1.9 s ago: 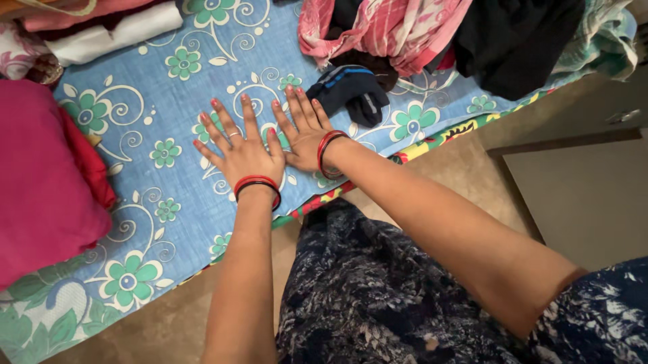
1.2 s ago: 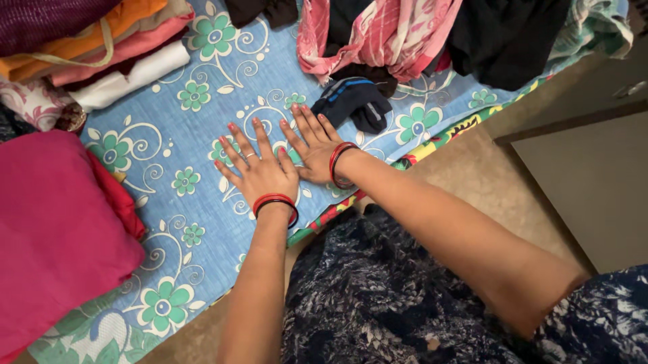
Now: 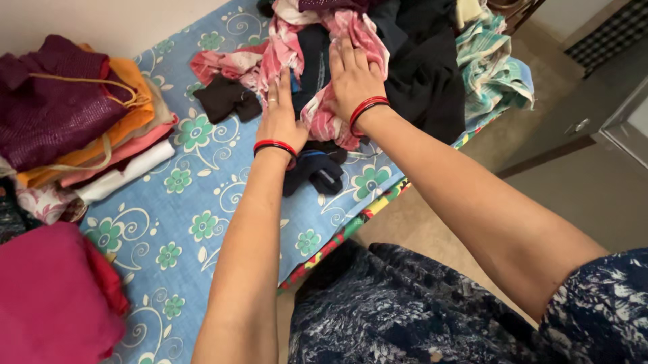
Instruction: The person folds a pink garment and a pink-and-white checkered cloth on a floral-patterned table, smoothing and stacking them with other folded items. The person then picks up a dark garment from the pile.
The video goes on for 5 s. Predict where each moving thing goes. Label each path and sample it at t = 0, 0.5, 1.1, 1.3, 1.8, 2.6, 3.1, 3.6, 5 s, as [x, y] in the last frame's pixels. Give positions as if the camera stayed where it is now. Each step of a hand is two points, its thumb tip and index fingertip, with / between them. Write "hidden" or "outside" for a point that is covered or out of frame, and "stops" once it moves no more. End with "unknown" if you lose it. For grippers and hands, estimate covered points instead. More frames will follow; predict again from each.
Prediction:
pink-and-white checkered cloth: [326, 106] [334, 77] [323, 105] [321, 99] [230, 101] [237, 111] [210, 124] [211, 121] [194, 136]
navy sock with blue stripe: [297, 83] [297, 83] [286, 89] [288, 97] [248, 106] [274, 86] [271, 94] [276, 92] [293, 97]
left hand: [300, 123]/[282, 67] [291, 126]/[296, 112] [294, 127]/[289, 106] [297, 130]/[290, 125] [228, 137]/[217, 127] [235, 133]/[223, 125] [283, 172]/[273, 148] [192, 144]/[182, 146] [253, 178]/[255, 137]
right hand: [330, 107]/[335, 43] [324, 124]/[323, 119] [340, 65]/[338, 18] [348, 75]/[350, 44] [287, 176]/[267, 162] [292, 137]/[279, 118] [297, 143]/[286, 129] [311, 123]/[310, 116] [342, 118]/[332, 124]

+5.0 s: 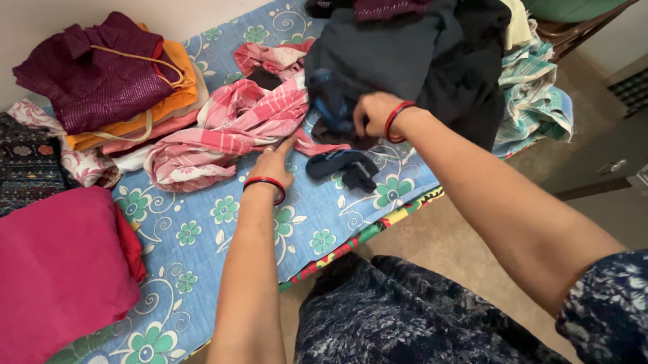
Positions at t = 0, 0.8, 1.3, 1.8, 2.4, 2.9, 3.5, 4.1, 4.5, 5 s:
pink-and-white checkered cloth: [235, 129] [234, 141] [248, 150] [249, 169] [268, 162] [266, 130] [273, 159] [261, 193] [248, 201] [248, 189]
navy sock with blue stripe: [344, 167] [342, 171] [350, 164] [363, 182] stops
navy sock with blue stripe: [332, 103] [324, 128] [343, 117] hidden hidden hidden hidden hidden hidden hidden
left hand: [284, 175]/[290, 137] [300, 159]/[296, 158] [303, 186]/[295, 189] [308, 190]/[312, 192] [275, 143]/[278, 132] [241, 131]/[234, 115] [277, 121]/[283, 112] [230, 221]/[229, 221] [267, 166]/[253, 143] [321, 188]/[299, 149]
right hand: [375, 127]/[365, 132] [344, 153]/[336, 140] [360, 145]/[356, 133] [312, 146]/[327, 138] [313, 108]/[302, 103] [208, 169]/[174, 125] [317, 123]/[312, 96] [331, 145]/[318, 105] [298, 159]/[262, 123] [279, 128]/[258, 98]

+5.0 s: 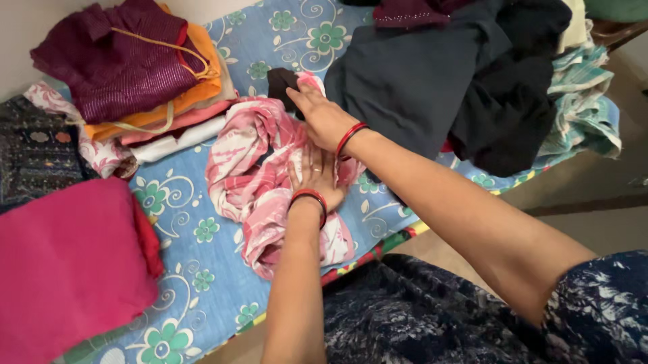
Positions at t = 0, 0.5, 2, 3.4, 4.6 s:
pink-and-white checkered cloth: [271, 182] [274, 172] [273, 173] [305, 186] [305, 186]
navy sock with blue stripe: [395, 187] [395, 187] [395, 187] [425, 181] hidden
dark brown sock: [282, 85] [292, 87] [459, 62] [443, 171] [464, 167]
left hand: [346, 187]/[326, 143] [351, 196]/[333, 143] [341, 191]/[322, 138] [416, 222]/[398, 154] [442, 202]/[439, 155]
right hand: [309, 121]/[290, 86] [312, 115]/[298, 70] [457, 86]/[452, 82] [441, 190]/[437, 188] [466, 187]/[488, 177]

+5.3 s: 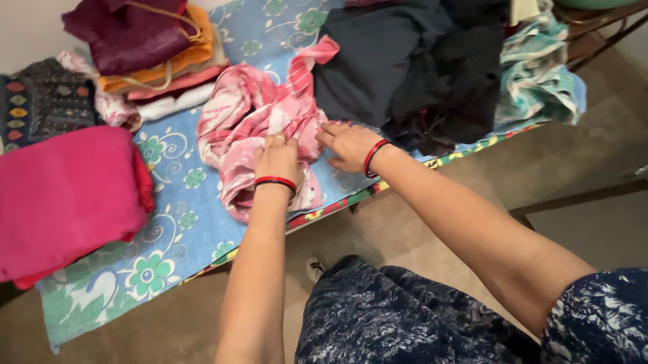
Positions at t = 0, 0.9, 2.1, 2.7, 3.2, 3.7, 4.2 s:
pink-and-white checkered cloth: [261, 136] [252, 155] [241, 167] [171, 157] [175, 167] [177, 183] [212, 146]
left hand: [296, 162]/[294, 145] [223, 129]/[225, 123] [205, 125]/[205, 110] [11, 89]/outside outside [56, 72]/[48, 57] [29, 103]/[27, 94]
right hand: [329, 164]/[314, 134] [247, 133]/[248, 131] [238, 134]/[236, 117] [193, 11]/[192, 1] [138, 21]/outside [185, 99]/[180, 92] outside

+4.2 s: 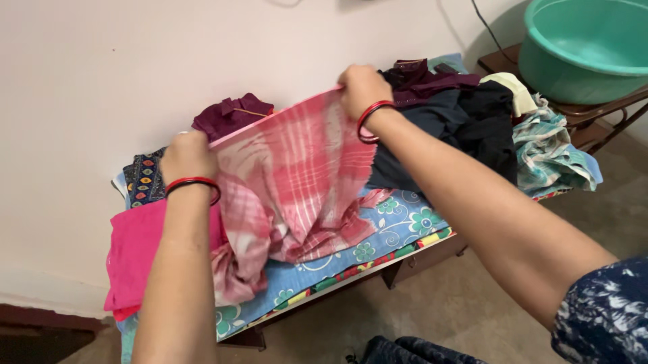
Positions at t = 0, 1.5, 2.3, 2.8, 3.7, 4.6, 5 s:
pink-and-white checkered cloth: [299, 182] [285, 143] [295, 189] [295, 188] [264, 135] [277, 106] [321, 144]
left hand: [204, 149]/[202, 145] [149, 124]/[130, 112] [293, 92]/[288, 100] [266, 134]/[265, 126] [124, 90]/[110, 84] [49, 89]/[40, 85] [216, 83]/[220, 67]
right hand: [350, 90]/[341, 85] [355, 48]/[353, 35] [298, 106]/[288, 104] [297, 110]/[283, 104] [318, 16]/[316, 15] outside [327, 5]/[325, 2]

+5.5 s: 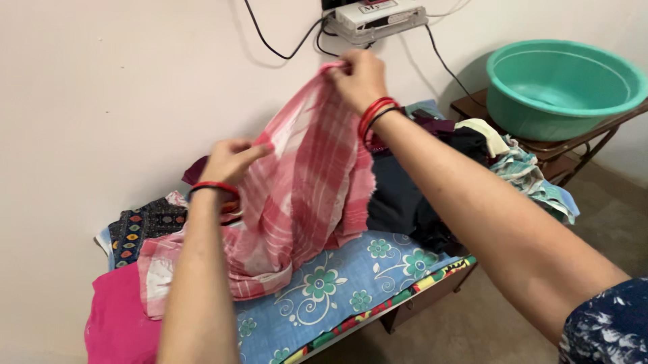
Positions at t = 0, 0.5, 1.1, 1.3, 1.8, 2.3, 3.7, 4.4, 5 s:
pink-and-white checkered cloth: [299, 192] [294, 205] [282, 198] [287, 195] [270, 203] [275, 204] [319, 165] [307, 177] [288, 187]
left hand: [267, 150]/[266, 153] [257, 136]/[256, 137] [242, 156]/[244, 155] [218, 163]/[223, 171] [188, 128]/[194, 129] [254, 129]/[249, 123] [304, 81]/[295, 58] [254, 142]/[259, 133] [194, 131]/[194, 130]
right hand: [331, 70]/[338, 67] [328, 90]/[325, 94] [326, 91]/[329, 85] [354, 78]/[354, 71] [322, 90]/[336, 98] [280, 123]/[278, 117] [299, 41]/[310, 37] [328, 92]/[338, 89] [304, 147]/[294, 143]

